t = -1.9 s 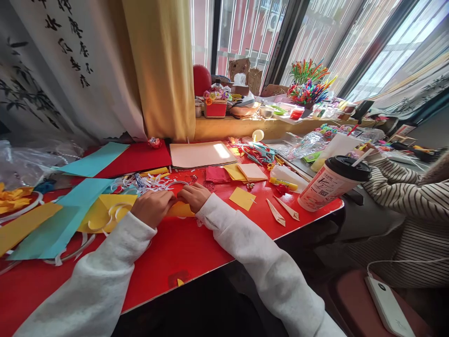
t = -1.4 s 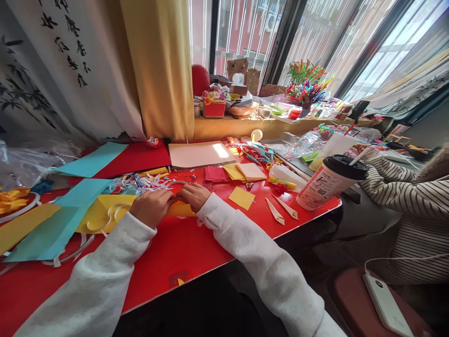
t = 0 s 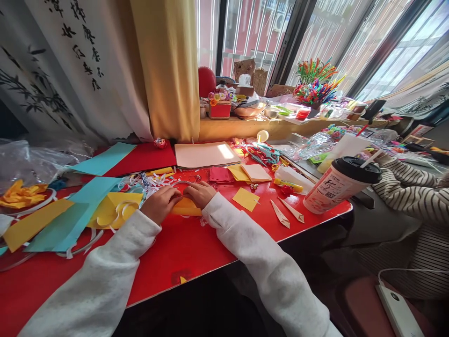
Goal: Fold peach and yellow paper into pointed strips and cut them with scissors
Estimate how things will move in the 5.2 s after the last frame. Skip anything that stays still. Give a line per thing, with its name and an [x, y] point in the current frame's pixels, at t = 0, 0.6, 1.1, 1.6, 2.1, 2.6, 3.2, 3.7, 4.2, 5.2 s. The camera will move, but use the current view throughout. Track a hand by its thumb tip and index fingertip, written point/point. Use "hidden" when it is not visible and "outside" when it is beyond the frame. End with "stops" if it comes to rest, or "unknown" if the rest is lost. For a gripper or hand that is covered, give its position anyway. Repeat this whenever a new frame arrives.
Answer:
left hand: [181, 196]/[180, 196] [181, 198]/[179, 201] [181, 199]/[177, 202] stops
right hand: [182, 194]/[185, 194] [184, 197]/[186, 197] [184, 196]/[186, 197] [183, 198]/[184, 196] stops

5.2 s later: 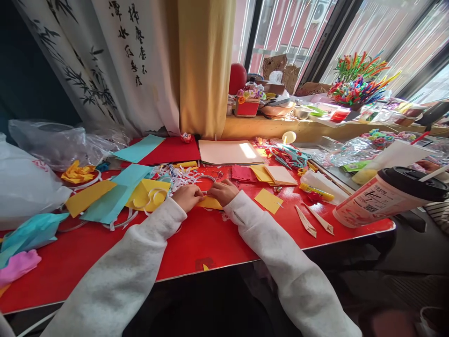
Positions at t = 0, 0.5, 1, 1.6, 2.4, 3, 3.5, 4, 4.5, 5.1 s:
yellow paper sheet: [210, 202] [210, 202] [210, 201] [209, 199] [209, 199] [208, 199] [210, 198] [215, 183] [210, 185] [211, 186]
left hand: [204, 197]/[202, 198] [206, 196]/[204, 197] [205, 196]/[204, 196] [206, 192]/[202, 197] [206, 195]/[204, 199] [207, 195]/[203, 198] [210, 195]/[204, 200] [202, 185]/[200, 187] [205, 186]/[202, 188] [209, 189]/[208, 189]
right hand: [208, 195]/[207, 194] [208, 194]/[210, 194] [208, 194]/[209, 194] [208, 194]/[210, 194] [209, 194]/[210, 194] [207, 194]/[209, 194] [207, 193]/[210, 193] [228, 167]/[222, 177] [219, 176]/[218, 181] [218, 179]/[217, 182]

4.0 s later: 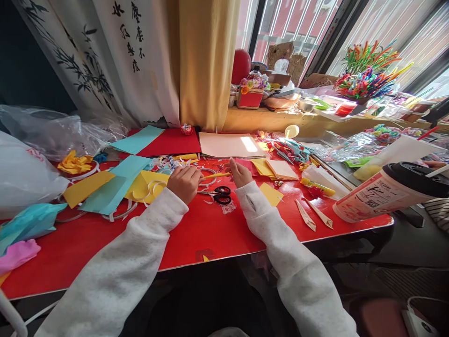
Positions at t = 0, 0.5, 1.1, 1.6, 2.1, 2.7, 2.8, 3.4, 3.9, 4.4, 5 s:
yellow paper sheet: [216, 175] [211, 177] [211, 178] [209, 180] [210, 184] [209, 184] [209, 183] [209, 188] stops
left hand: [203, 177]/[200, 179] [205, 178]/[202, 180] [210, 182]/[209, 182] [204, 178]/[203, 180] [207, 184]/[206, 182] [205, 184]/[203, 182] [203, 182]/[203, 182] [208, 182]/[205, 181] [209, 182]/[203, 180] [208, 181]/[208, 177] [208, 180]/[205, 180]
right hand: [230, 159]/[223, 169] [221, 168]/[219, 173] [219, 171]/[218, 174] [214, 177]/[212, 177] [211, 184]/[208, 183] [212, 180]/[215, 183] [210, 187]/[212, 179] [212, 187]/[211, 179] [210, 186]/[214, 176] [209, 185]/[215, 184] [209, 186]/[217, 177]

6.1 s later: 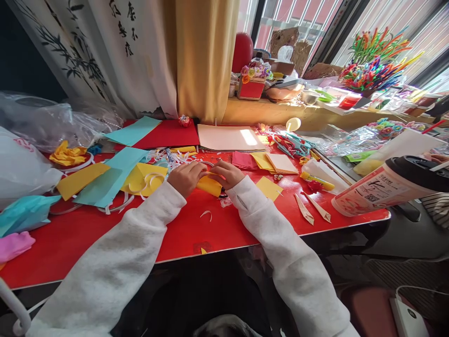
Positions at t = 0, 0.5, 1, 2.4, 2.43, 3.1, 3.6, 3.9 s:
left hand: [208, 173]/[205, 171] [199, 172]/[198, 160] [206, 173]/[204, 169] [206, 178]/[202, 179] [206, 179]/[202, 179] [207, 171]/[206, 174] stops
right hand: [209, 175]/[208, 173] [219, 161]/[217, 163] [208, 169]/[214, 179] [212, 169]/[213, 171] [212, 168]/[214, 170] [211, 166]/[214, 174] [209, 172]/[210, 176] [210, 177]/[209, 177]

